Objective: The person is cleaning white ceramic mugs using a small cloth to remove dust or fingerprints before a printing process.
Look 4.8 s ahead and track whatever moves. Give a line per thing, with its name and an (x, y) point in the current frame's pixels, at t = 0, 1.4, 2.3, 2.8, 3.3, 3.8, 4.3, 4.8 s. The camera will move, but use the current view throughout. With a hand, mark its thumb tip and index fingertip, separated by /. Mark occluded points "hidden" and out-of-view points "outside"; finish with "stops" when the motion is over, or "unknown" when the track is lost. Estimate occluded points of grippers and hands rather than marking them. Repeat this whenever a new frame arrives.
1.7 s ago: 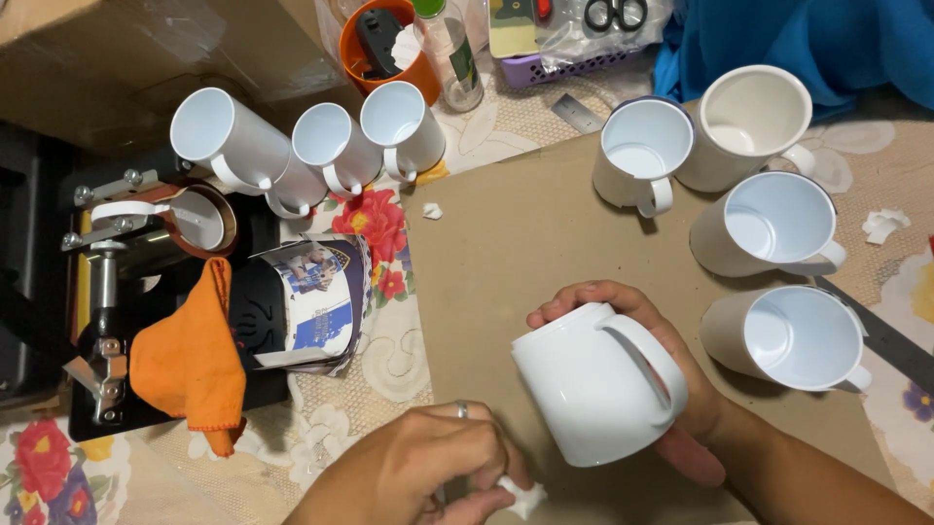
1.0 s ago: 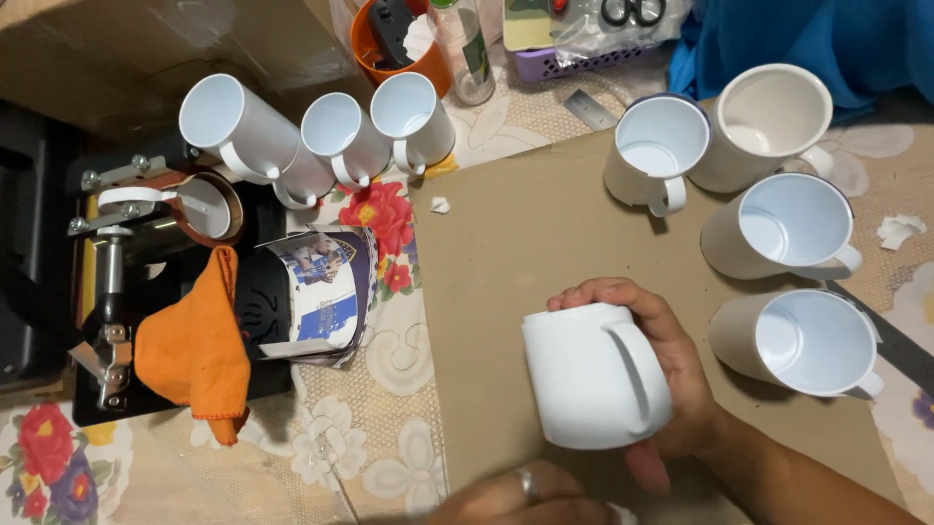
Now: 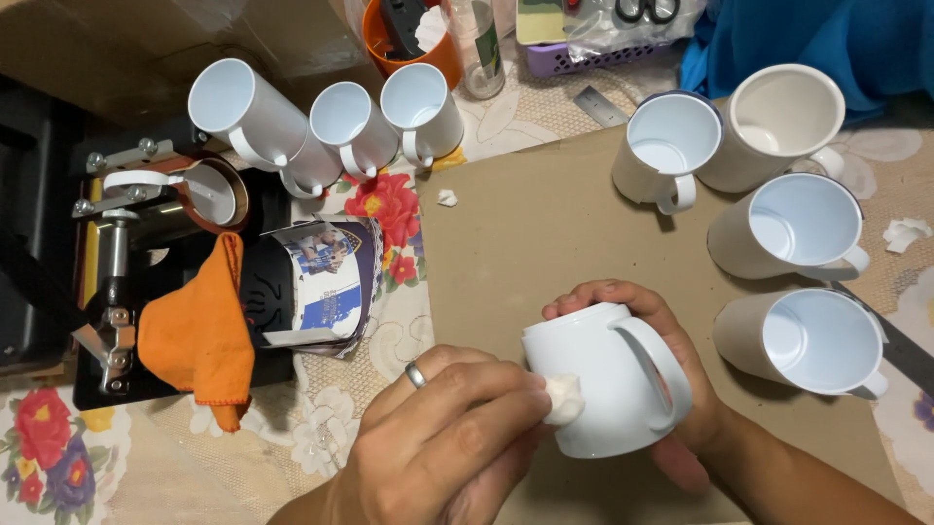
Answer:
white ceramic mug: (601, 379) (634, 359) (602, 367) (598, 367) (603, 363) (584, 374) (575, 380) (583, 412)
small white cloth: (562, 398) (553, 404) (582, 425) (571, 429) (561, 426) (559, 427) (563, 422) (545, 453)
left hand: (551, 412)/(541, 394) (546, 425)/(553, 418) (574, 460)/(587, 430) (565, 447)/(582, 442) (555, 442)/(565, 435) (557, 434)/(570, 440) (559, 431)/(576, 436) (554, 457)/(560, 470)
right hand: (689, 478)/(602, 300) (733, 479)/(655, 279) (651, 446)/(625, 293) (642, 438)/(606, 296) (662, 418)/(606, 295) (635, 418)/(575, 311) (613, 426)/(574, 320) (658, 388)/(563, 336)

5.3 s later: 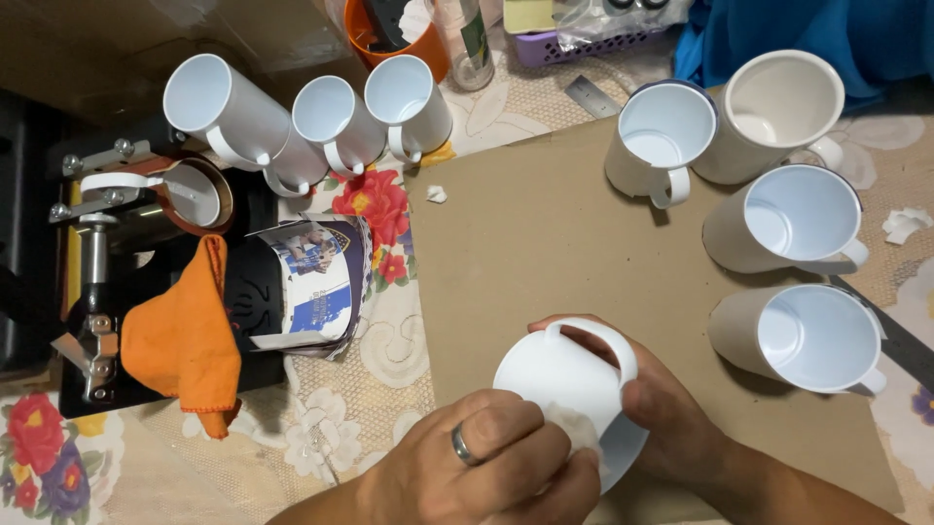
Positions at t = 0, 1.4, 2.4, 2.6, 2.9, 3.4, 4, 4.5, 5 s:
white ceramic mug: (571, 403) (569, 405) (577, 430) (568, 410) (570, 388) (574, 381) (573, 380) (571, 377) (573, 367)
small white cloth: (574, 433) (566, 437) (516, 417) (513, 448) (497, 412) (534, 339) (537, 341) (533, 339) (506, 329)
left hand: (564, 428)/(586, 456) (557, 428)/(581, 449) (516, 430)/(522, 442) (510, 454)/(509, 468) (496, 413)/(489, 420) (506, 358)/(534, 346) (506, 365)/(547, 352) (507, 366)/(545, 353) (476, 353)/(512, 338)
right hand: (632, 389)/(533, 344) (619, 399)/(539, 344) outside/(544, 361) (598, 490)/(530, 349) (627, 382)/(536, 315) (627, 372)/(540, 312) (606, 369)/(542, 318) (599, 371)/(547, 315) (610, 365)/(557, 302)

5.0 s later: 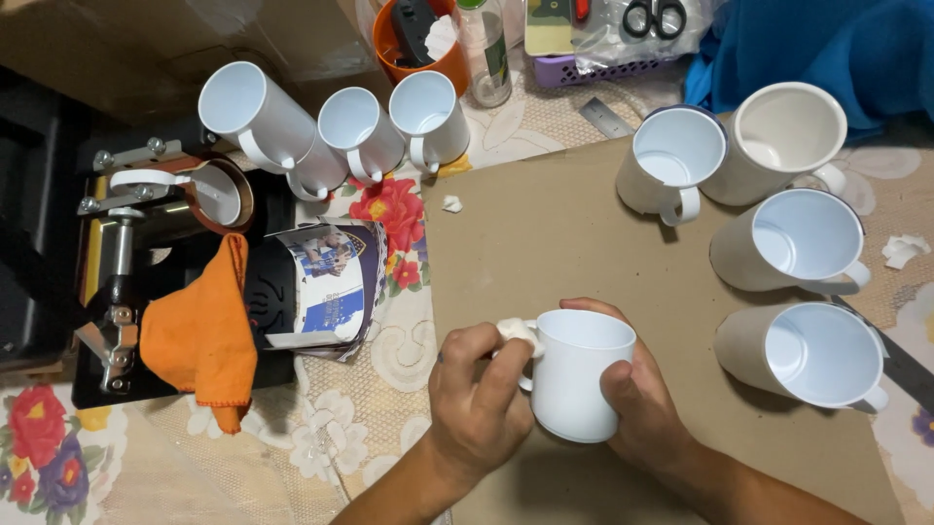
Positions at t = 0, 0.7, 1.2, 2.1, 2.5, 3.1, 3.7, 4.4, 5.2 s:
white ceramic mug: (581, 373) (581, 371) (587, 370) (594, 369) stops
small white cloth: (518, 334) (536, 336) (545, 340) (552, 342) stops
left hand: (487, 357)/(524, 342) (507, 347)/(543, 339) (516, 356)/(553, 345) (526, 361)/(560, 349) (529, 365)/(561, 353) (533, 376)/(561, 351) (533, 369)/(561, 350) (533, 372)/(560, 352) (538, 365)/(558, 350)
right hand: (620, 370)/(564, 311) (615, 370)/(565, 303) (615, 378)/(568, 304) (620, 378)/(578, 305) (618, 384)/(580, 304) (614, 385)/(584, 302) stops

